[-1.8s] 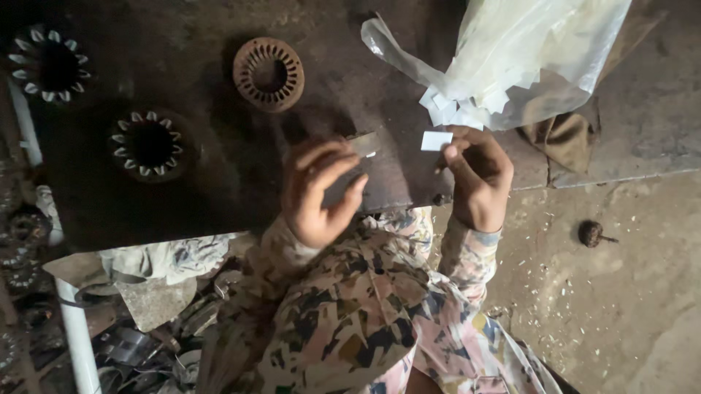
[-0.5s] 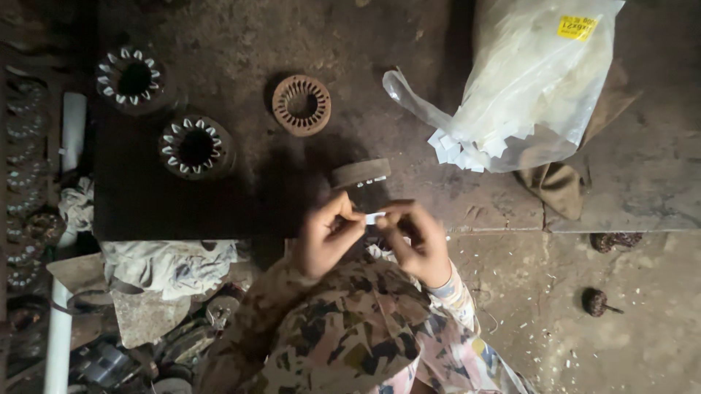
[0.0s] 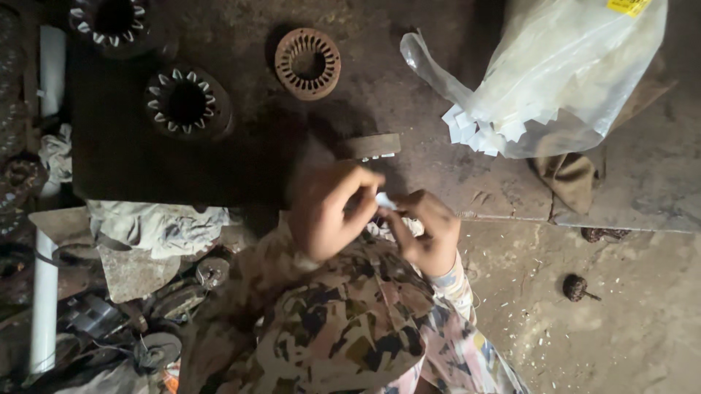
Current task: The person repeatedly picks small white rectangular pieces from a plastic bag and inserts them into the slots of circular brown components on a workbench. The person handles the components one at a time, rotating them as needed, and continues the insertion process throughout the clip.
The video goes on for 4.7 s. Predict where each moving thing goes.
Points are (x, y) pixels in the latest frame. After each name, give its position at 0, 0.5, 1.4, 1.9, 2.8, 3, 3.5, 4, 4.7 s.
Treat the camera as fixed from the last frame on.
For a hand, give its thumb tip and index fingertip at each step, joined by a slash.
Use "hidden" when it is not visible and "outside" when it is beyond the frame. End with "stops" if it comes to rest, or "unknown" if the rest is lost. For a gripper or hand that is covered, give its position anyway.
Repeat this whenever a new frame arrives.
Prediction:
brown slotted stator ring, partly lined with white inserts: (372, 147) (365, 136) (366, 134) (367, 133) (374, 147) (376, 147) (375, 144) stops
small white rectangular insulation piece: (384, 201) (378, 171) hidden hidden hidden hidden hidden hidden hidden
small white rectangular insulation piece: hidden hidden hidden hidden hidden hidden hidden (467, 132) (463, 163)
left hand: (376, 190)/(374, 184) (374, 120)/(370, 105) (385, 133)/(386, 113) (376, 127)/(375, 108) (387, 153)/(392, 129) (387, 154)/(391, 124) (383, 151)/(385, 123) (378, 148)/(378, 122) (424, 193)/(433, 174)
right hand: (388, 211)/(392, 201) (380, 180)/(386, 172) (377, 173)/(383, 157) (372, 169)/(372, 159) (454, 126)/(469, 113) (448, 125)/(464, 105) (448, 136)/(469, 112) (467, 132)/(474, 129) (475, 177)/(468, 164)

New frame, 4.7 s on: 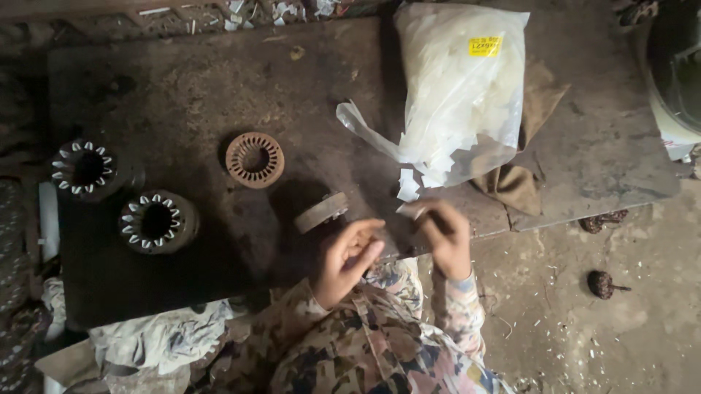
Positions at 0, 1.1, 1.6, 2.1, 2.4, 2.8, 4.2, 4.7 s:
small white rectangular insulation piece: (409, 210) (389, 238) (368, 264) (352, 278) (351, 256) (331, 233) hidden hidden
left hand: (378, 248)/(382, 229) (379, 242)/(374, 246) (360, 264)/(348, 265) (351, 270)/(344, 274) (336, 250)/(330, 241) (329, 196)/(324, 179) (308, 212)/(300, 194) (310, 216)/(304, 196)
right hand: (423, 219)/(413, 210) (401, 241)/(399, 236) (373, 276)/(376, 261) (357, 281)/(355, 269) (353, 263)/(359, 255) (337, 238)/(338, 230) (335, 245)/(327, 232) (333, 231)/(342, 225)

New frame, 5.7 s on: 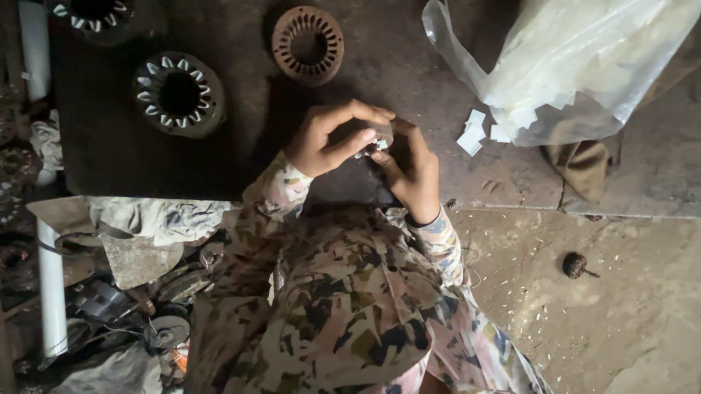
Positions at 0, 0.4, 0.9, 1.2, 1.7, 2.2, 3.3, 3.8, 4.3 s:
brown slotted stator ring, partly lined with white inserts: (370, 138) (382, 138) (386, 127) (442, 82) (468, 70) (463, 99) stops
small white rectangular insulation piece: hidden hidden hidden (501, 122) (510, 127) outside outside outside (423, 17)
left hand: (371, 132)/(380, 121) (383, 153)/(390, 122) (396, 138)/(401, 106) (451, 97)/(459, 57) (480, 82)/(494, 42) (450, 24)/outside (432, 7)/outside outside (395, 8)/outside
right hand: (373, 152)/(390, 121) (394, 150)/(406, 122) (474, 137)/(499, 130) (477, 133)/(497, 131) (514, 139)/(521, 133) (499, 6)/outside (485, 0)/outside (460, 12)/outside (432, 38)/(452, 12)

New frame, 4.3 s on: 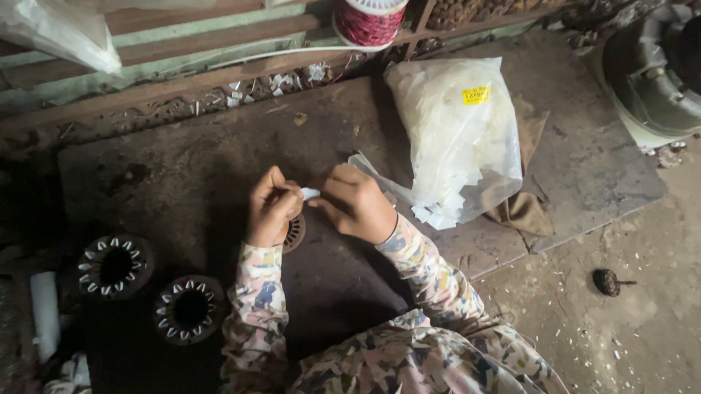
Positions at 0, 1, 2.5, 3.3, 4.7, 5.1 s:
small white rectangular insulation piece: (310, 194) (331, 171) (363, 243) hidden hidden hidden
left hand: (298, 193)/(283, 195) (339, 211)/(329, 181) (348, 223)/(339, 202) (353, 225)/(343, 202) (357, 231)/(354, 206) (369, 240)/(369, 212)
right hand: (315, 205)/(315, 190) (332, 179)/(340, 173) (367, 248)/(373, 244) (367, 248)/(366, 236) (390, 257)/(391, 247) (403, 256)/(408, 242)

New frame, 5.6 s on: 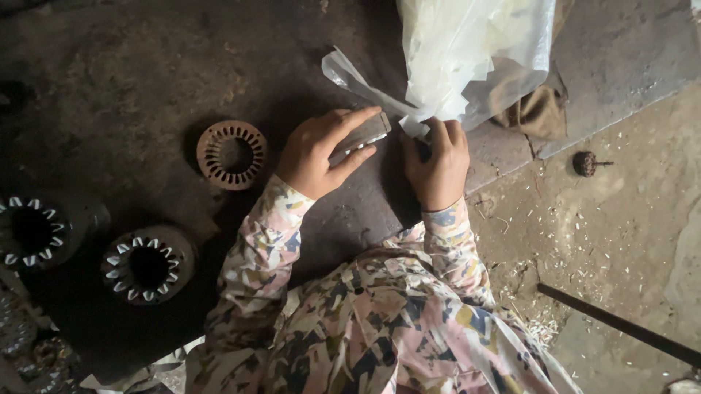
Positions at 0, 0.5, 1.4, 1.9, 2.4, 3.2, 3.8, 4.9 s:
brown slotted stator ring, partly lined with white inserts: (359, 134) (362, 131) (353, 140) (353, 140) (353, 140) (353, 121) (353, 115) (348, 114)
small white rectangular insulation piece: (414, 127) (415, 125) (347, 111) (333, 131) (376, 148) (362, 141) hidden hidden
left hand: (372, 146)/(375, 105) (373, 144)/(370, 102) (333, 111)/(324, 110) (316, 131)/(294, 130) (333, 134)/(332, 115) (350, 113)/(339, 91) stops
right hand: (407, 136)/(423, 121) (415, 133)/(424, 125) (366, 109)/(363, 101) (357, 163)/(350, 136) (385, 163)/(387, 144) (367, 151)/(370, 144) (359, 164)/(358, 148) (362, 145)/(379, 142)

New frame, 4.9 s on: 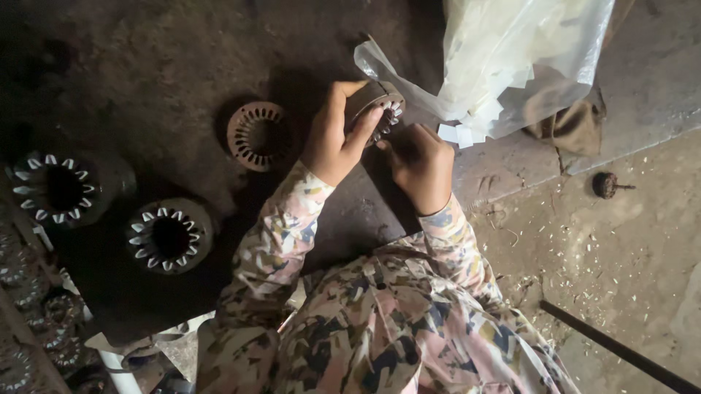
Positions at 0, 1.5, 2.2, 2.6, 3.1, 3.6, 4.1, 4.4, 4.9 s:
brown slotted stator ring, partly lined with white inserts: (375, 109) (392, 130) stops
small white rectangular insulation piece: hidden (475, 131) (384, 103) (388, 112) (394, 121) (399, 113) (392, 115) (388, 114) (367, 140)
left hand: (377, 111)/(367, 88) (384, 112)/(380, 92) (369, 113)/(371, 96) (374, 126)/(369, 129) (372, 126)/(374, 109) (381, 127)/(378, 111) (377, 121)/(374, 114) (376, 124)/(363, 126) (359, 138)/(341, 135)
right hand: (383, 143)/(400, 142) (461, 142)/(475, 140) (403, 113)/(408, 103) (409, 113)/(405, 109) (414, 118)/(412, 108) (413, 112)/(414, 100) (409, 116)/(412, 107) (409, 116)/(405, 111) (389, 173)/(375, 137)

